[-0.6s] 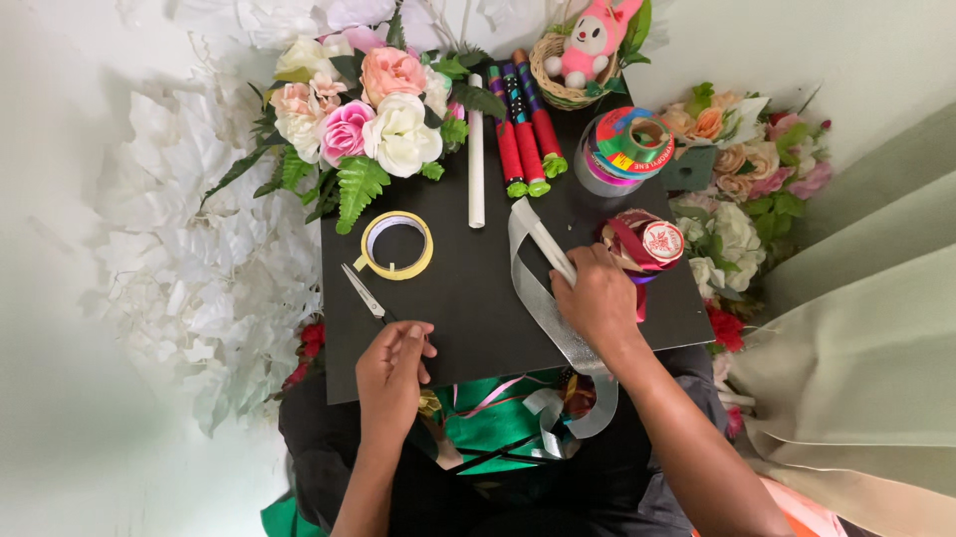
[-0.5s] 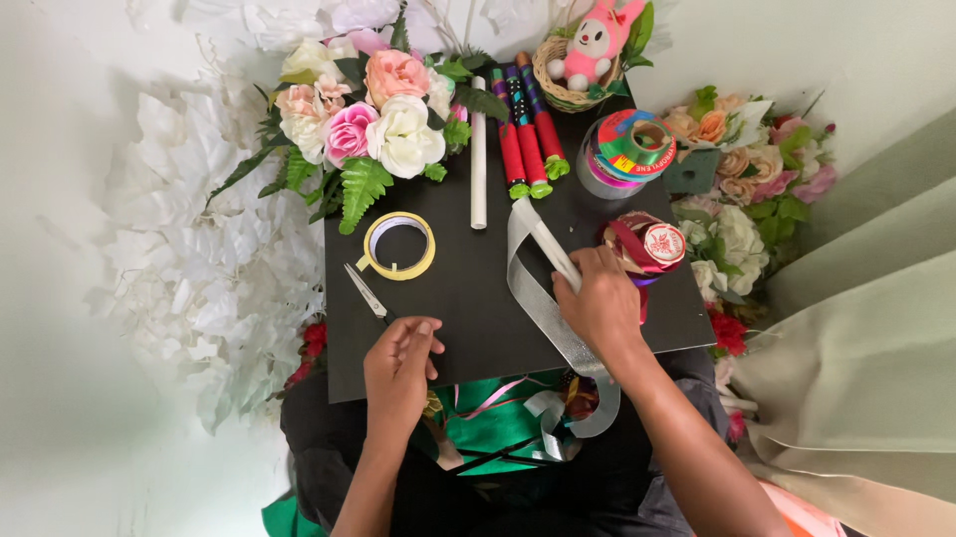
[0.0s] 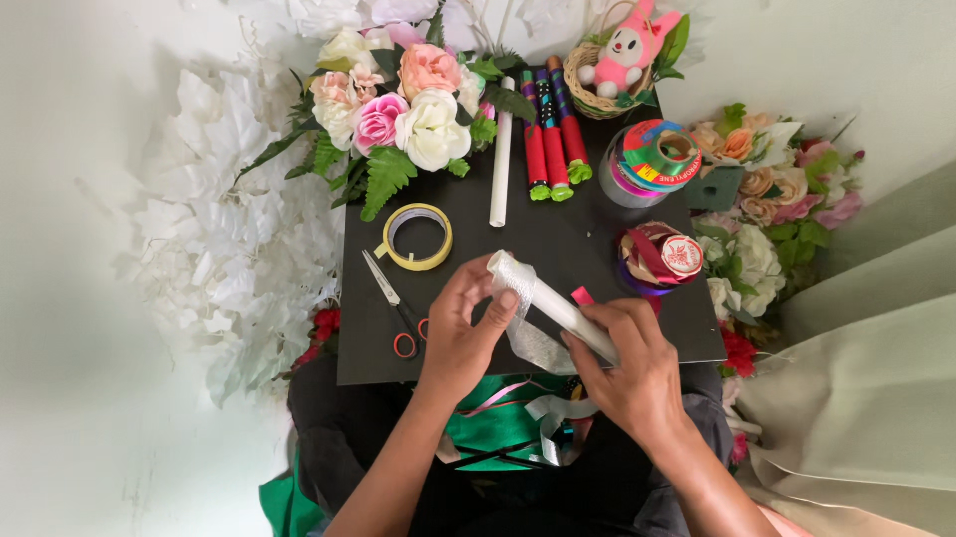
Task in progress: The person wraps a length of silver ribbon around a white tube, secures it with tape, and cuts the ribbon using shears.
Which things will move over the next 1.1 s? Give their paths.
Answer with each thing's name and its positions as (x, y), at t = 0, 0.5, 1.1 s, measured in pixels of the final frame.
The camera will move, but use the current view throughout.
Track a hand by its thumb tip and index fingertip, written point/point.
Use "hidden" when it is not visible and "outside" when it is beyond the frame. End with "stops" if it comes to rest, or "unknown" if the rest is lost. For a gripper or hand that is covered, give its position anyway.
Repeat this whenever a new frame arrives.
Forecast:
white tube: (554, 307) (552, 325) (535, 330)
silver ribbon: (535, 346) (505, 371) (497, 367)
left hand: (511, 295)/(512, 264) (510, 311)/(511, 315) (501, 311)/(501, 318)
right hand: (572, 333)/(588, 308) (566, 358)/(577, 329) (543, 375)/(557, 349)

